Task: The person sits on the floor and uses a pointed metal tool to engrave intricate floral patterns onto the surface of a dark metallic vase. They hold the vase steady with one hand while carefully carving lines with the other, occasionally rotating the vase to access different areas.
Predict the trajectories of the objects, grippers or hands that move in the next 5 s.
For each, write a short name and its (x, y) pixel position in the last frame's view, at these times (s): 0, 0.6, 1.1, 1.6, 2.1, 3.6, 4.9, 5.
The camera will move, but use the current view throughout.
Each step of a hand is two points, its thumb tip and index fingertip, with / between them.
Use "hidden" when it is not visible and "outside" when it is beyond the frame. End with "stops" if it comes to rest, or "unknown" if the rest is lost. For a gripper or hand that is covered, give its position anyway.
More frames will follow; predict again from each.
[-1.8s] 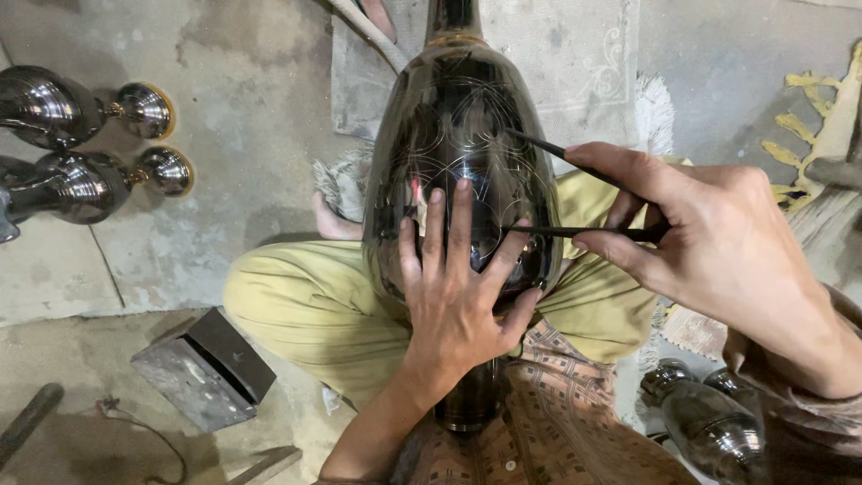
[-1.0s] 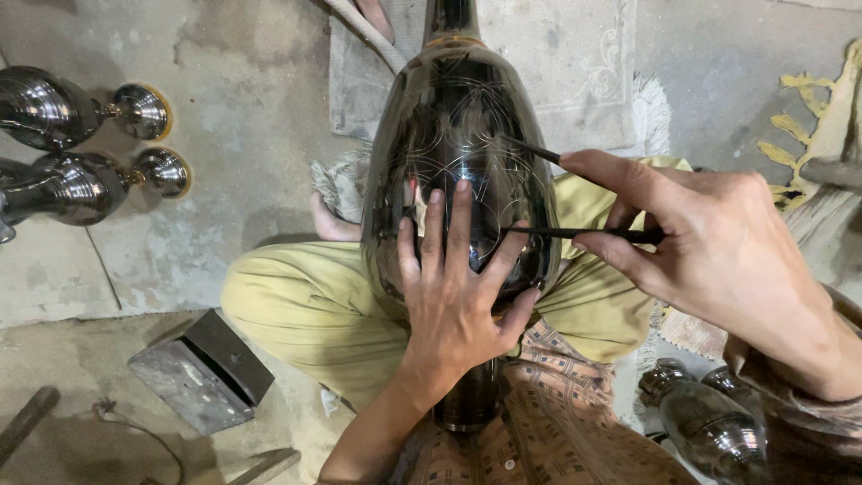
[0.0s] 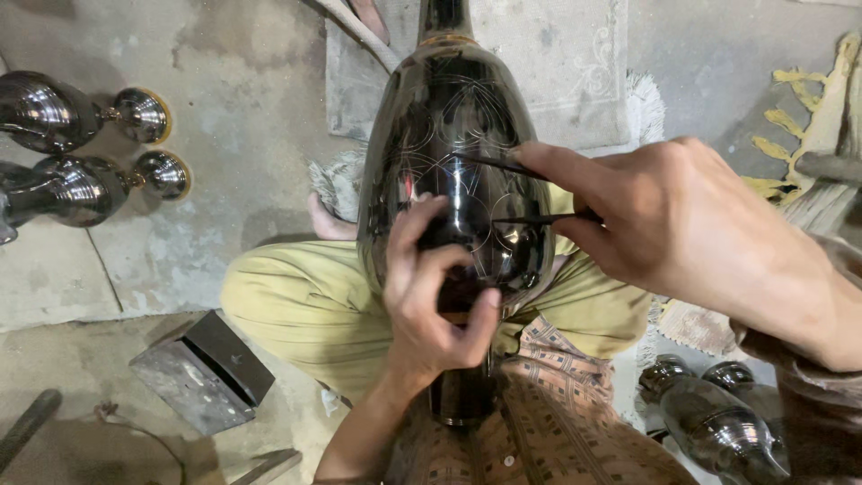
large dark engraved metal vase: (455, 186) (439, 194) (436, 191) (436, 188) (435, 189) (419, 208) (443, 176) (443, 176)
pointed metal divider compass: (550, 197) (499, 227) (509, 222) (510, 220) (504, 216) (521, 218) (567, 185) (568, 185)
left hand: (500, 288)/(471, 245) (507, 262)/(545, 199) (505, 245)/(527, 176) (508, 241)/(522, 172) (512, 245)/(524, 173) (392, 265)/(435, 152) (515, 269)/(509, 210) (516, 268)/(510, 210)
right hand: (559, 226)/(528, 151) (543, 209)/(525, 220) (545, 218)/(516, 225) (546, 229)/(513, 223) (536, 200)/(526, 215) (553, 235)/(513, 227) (571, 210)/(537, 150) (570, 213)/(538, 150)

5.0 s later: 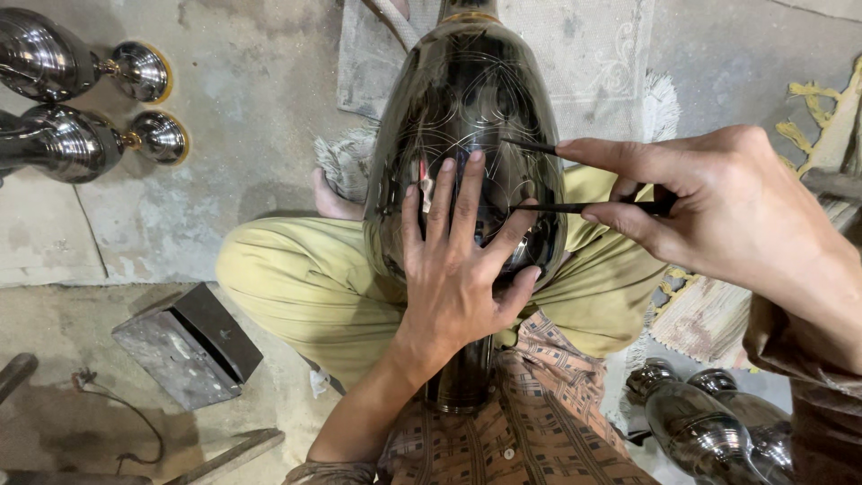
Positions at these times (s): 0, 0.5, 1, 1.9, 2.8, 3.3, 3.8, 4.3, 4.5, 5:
large dark engraved metal vase: (465, 167) (464, 167) (466, 168) (465, 168) (462, 172) (444, 178) (437, 180) (439, 179) stops
pointed metal divider compass: (597, 186) (597, 190) (597, 190) (595, 193) (562, 218) (535, 237) (525, 225) (529, 223) (524, 219) (522, 216)
left hand: (531, 267)/(531, 207) (532, 268)/(531, 210) (531, 270)/(531, 211) (532, 270)/(531, 212) (468, 270)/(466, 223) (418, 279)/(428, 216) (533, 269)/(546, 163) (551, 247)/(547, 180) (529, 263)/(534, 156) (463, 292)/(448, 185)
right hand: (595, 215)/(569, 148) (589, 225)/(564, 155) (598, 223)/(568, 154) (598, 228)/(567, 162) (597, 222)/(531, 194) (558, 265)/(523, 243) (535, 259)/(576, 255) (538, 255)/(585, 266) (527, 275)/(554, 258) (520, 261)/(531, 238)

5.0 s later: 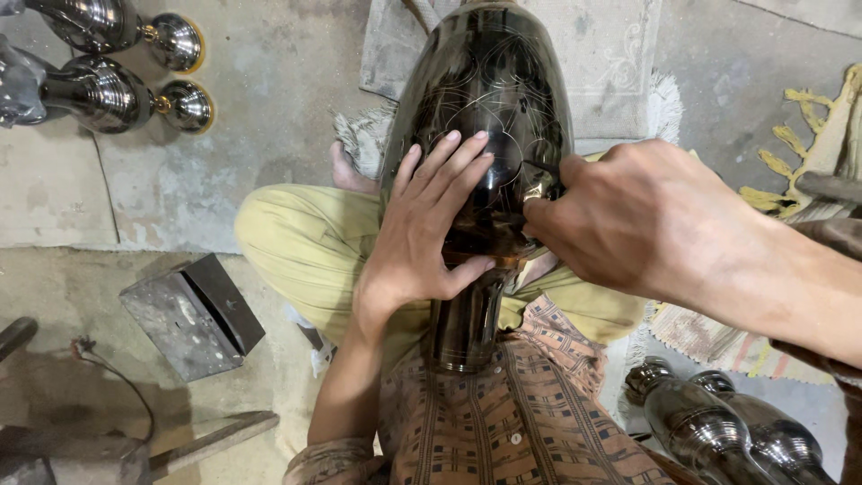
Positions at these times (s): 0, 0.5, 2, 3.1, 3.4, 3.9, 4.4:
left hand: (487, 262)/(484, 150) (542, 241)/(563, 124) (554, 229)/(574, 129) (510, 253)/(483, 145) (508, 254)/(484, 144) (501, 251)/(490, 146) (503, 252)/(496, 152)
right hand: (549, 224)/(558, 207) (560, 222)/(601, 228) (574, 220)/(602, 225) (559, 209)/(609, 234) (548, 219)/(595, 231) (548, 215)/(600, 227) (570, 202)/(578, 207)

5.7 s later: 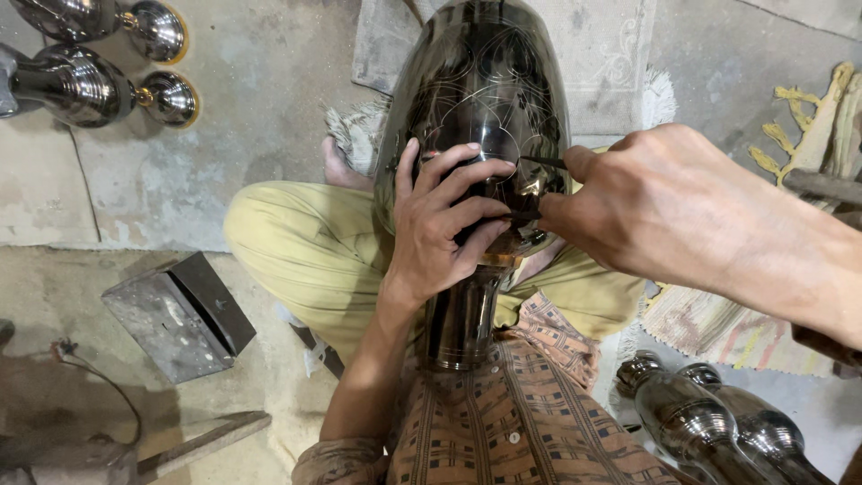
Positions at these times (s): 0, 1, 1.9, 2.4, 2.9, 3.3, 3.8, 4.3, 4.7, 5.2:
left hand: (504, 224)/(501, 216) (503, 241)/(484, 142) (505, 243)/(511, 203) (508, 238)/(507, 213) (505, 241)/(498, 171) (504, 242)/(483, 146) (502, 242)/(483, 147) (502, 243)/(483, 147) (502, 243)/(480, 148) (479, 222)/(477, 144)
right hand: (568, 200)/(571, 202) (554, 219)/(576, 209) (584, 197)/(559, 198) (584, 200)/(563, 196) (577, 217)/(566, 200) (555, 217)/(574, 211) (582, 214)/(566, 199) (599, 204)/(547, 198) (621, 214)/(557, 205) (587, 207)/(557, 196)

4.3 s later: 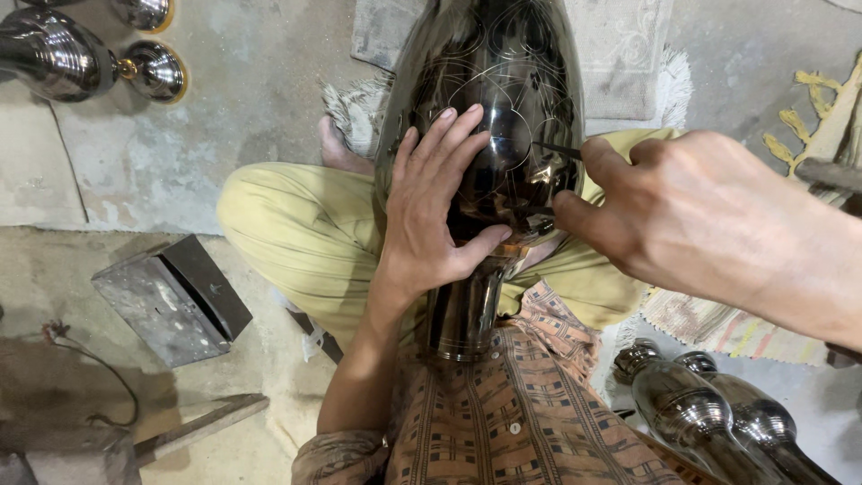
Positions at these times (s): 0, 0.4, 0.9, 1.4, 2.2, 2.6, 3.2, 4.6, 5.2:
pointed metal divider compass: (566, 175) (567, 175) (569, 174) (560, 173) (562, 175) (574, 180) (583, 185) stops
left hand: (501, 233)/(483, 132) (501, 233)/(480, 133) (477, 212)/(476, 128) (468, 169)/(476, 114) (465, 165)/(476, 114) (465, 168)/(475, 115) (460, 179)/(499, 122) (481, 193)/(525, 141) (480, 193)/(524, 141)
right hand: (605, 195)/(550, 187) (627, 206)/(560, 194) (592, 198)/(561, 186) (574, 205)/(529, 187) (608, 203)/(533, 192) (624, 198)/(550, 189) (587, 218)/(560, 154) (605, 174)/(581, 146) (584, 173)/(569, 140)

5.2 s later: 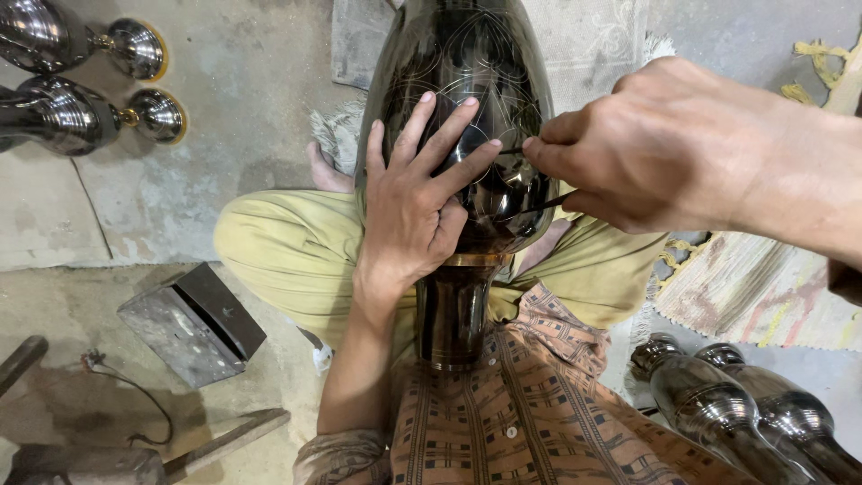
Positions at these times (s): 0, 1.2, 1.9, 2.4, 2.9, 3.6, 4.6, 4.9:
pointed metal divider compass: (555, 182) (594, 126) (616, 155) (621, 135) (610, 132) stops
left hand: (454, 201)/(493, 146) (348, 152)/(361, 108) (377, 167)/(368, 113) (522, 216)/(524, 165) (526, 212)/(530, 157) stops
right hand: (548, 175)/(535, 141) (578, 132)/(575, 133) (596, 166)/(585, 150) (594, 166)/(608, 98) (592, 157)/(593, 101) stops

